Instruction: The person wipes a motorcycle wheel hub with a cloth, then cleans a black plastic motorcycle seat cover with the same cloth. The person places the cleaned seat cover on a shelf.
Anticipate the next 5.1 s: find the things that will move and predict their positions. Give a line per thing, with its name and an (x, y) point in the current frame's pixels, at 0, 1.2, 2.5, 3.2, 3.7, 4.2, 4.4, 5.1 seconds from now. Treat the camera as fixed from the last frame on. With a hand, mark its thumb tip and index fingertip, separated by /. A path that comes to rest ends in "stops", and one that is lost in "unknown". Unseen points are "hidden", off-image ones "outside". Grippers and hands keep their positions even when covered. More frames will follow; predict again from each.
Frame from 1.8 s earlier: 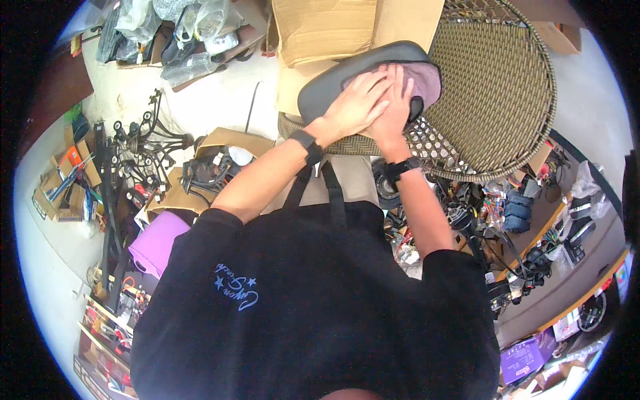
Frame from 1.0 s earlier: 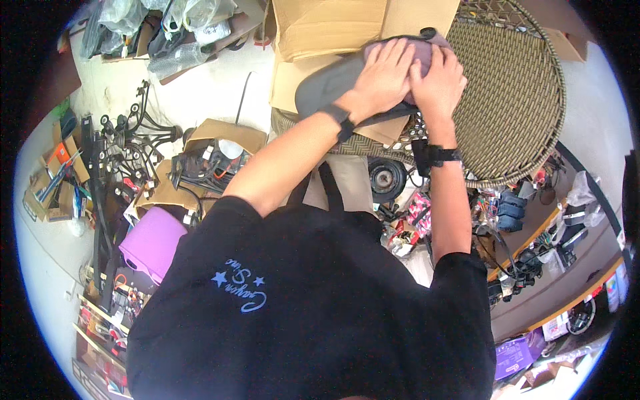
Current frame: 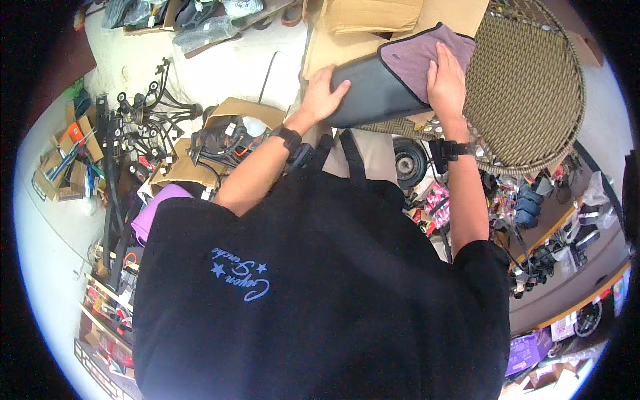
black padded motorcycle seat: (390, 84) (422, 113) (430, 107) (432, 109) (435, 116) (429, 111) (426, 110) (433, 107)
purple cloth with black trim: (424, 60) (449, 82) (416, 129) (437, 124) (455, 107) (416, 145) (406, 154) (424, 138)
left hand: (348, 82)/(332, 64) (428, 113)/(439, 85) (407, 131)/(420, 109) (449, 120)/(466, 103) (463, 105)/(479, 91) (403, 155)/(424, 140) (385, 165)/(409, 155) (435, 131)/(454, 113)
right hand: (434, 63)/(442, 46) (422, 102)/(444, 84) (410, 132)/(436, 122) (451, 120)/(478, 116) (464, 103)/(488, 97) (410, 151)/(431, 143) (399, 157)/(409, 153) (450, 121)/(470, 121)

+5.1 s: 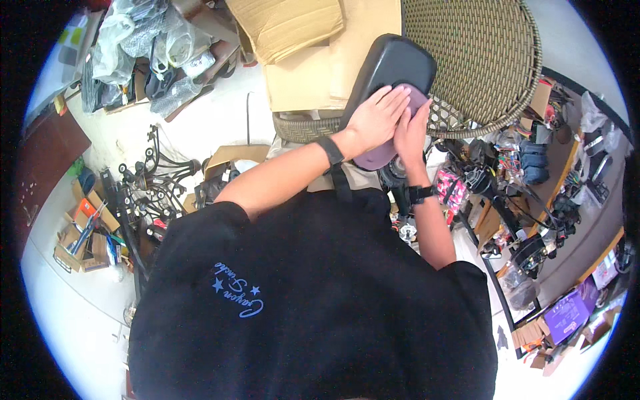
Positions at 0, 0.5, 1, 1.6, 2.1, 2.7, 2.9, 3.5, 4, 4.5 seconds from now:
black padded motorcycle seat: (388, 95) (385, 102) (379, 102) (383, 89) (382, 88) (381, 80) (375, 74) (367, 69) (390, 89) (436, 211)
purple cloth with black trim: (390, 128) (405, 88) (401, 77) (380, 105) (369, 127) (392, 121) (390, 117) (385, 110) (428, 174) (379, 252)
left hand: (397, 117)/(408, 92) (407, 63)/(415, 41) (380, 62)/(380, 39) (354, 118)/(347, 97) (344, 155)/(343, 155) (375, 135)/(375, 128) (383, 114)/(383, 107) (349, 83)/(349, 76) (305, 80)/(328, 69) (404, 192)/(422, 178)
right hand: (409, 102)/(432, 94) (416, 48)/(420, 36) (390, 52)/(392, 31) (363, 108)/(358, 81) (349, 149)/(335, 126) (376, 127)/(394, 107) (390, 108)/(411, 87) (392, 89)/(407, 81) (432, 175)/(459, 151) (423, 251)/(429, 244)

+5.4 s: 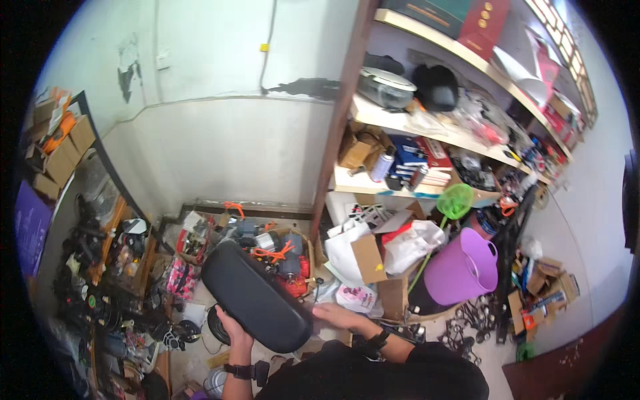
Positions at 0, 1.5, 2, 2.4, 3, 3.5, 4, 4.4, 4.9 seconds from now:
black padded motorcycle seat: (256, 298) (412, 75) (414, 64) (394, 53) (403, 80) (404, 86) (409, 95) (413, 99) (415, 100)
purple cloth with black trim: hidden (398, 112) (396, 80) (378, 78) (394, 125) (405, 130) (410, 141) (419, 148) (424, 155)
left hand: (218, 304)/(236, 293) (298, 192)/(311, 204) (286, 210)/(297, 222) (295, 211)/(305, 223) (301, 223)/(310, 232) (304, 206)/(311, 216) (367, 123)/(367, 120) (377, 84)/(375, 81) (372, 73)/(370, 65)
right hand: (311, 307)/(303, 312) (419, 73)/(410, 75) (409, 48)/(397, 59) (388, 45)/(383, 54) (419, 87)/(408, 88) (429, 91)/(418, 90) (432, 107)/(420, 104) (438, 112)/(424, 108) (439, 116)/(426, 118)

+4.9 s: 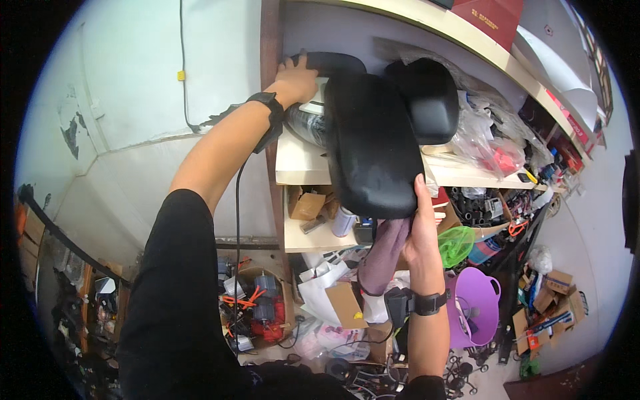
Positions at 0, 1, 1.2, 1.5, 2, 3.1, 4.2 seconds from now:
black padded motorcycle seat: (373, 142) (333, 102) (327, 101) (337, 101) (345, 104) (319, 54) (343, 88)
purple cloth with black trim: (384, 254) (320, 179) (306, 175) (335, 176) (333, 180) (291, 103) (357, 159)
left hand: (313, 87)/(311, 74) (315, 59)/(314, 58) (325, 70)/(321, 66) (321, 116)/(309, 80) (339, 123)/(318, 82) (262, 132)/(250, 104) (261, 190)/(256, 164)
right hand: (421, 174)/(398, 172) (363, 98)/(341, 109) (342, 98)/(327, 106) (365, 100)/(345, 105) (378, 104)/(358, 109) (335, 36)/(325, 54) (337, 146)/(371, 152)

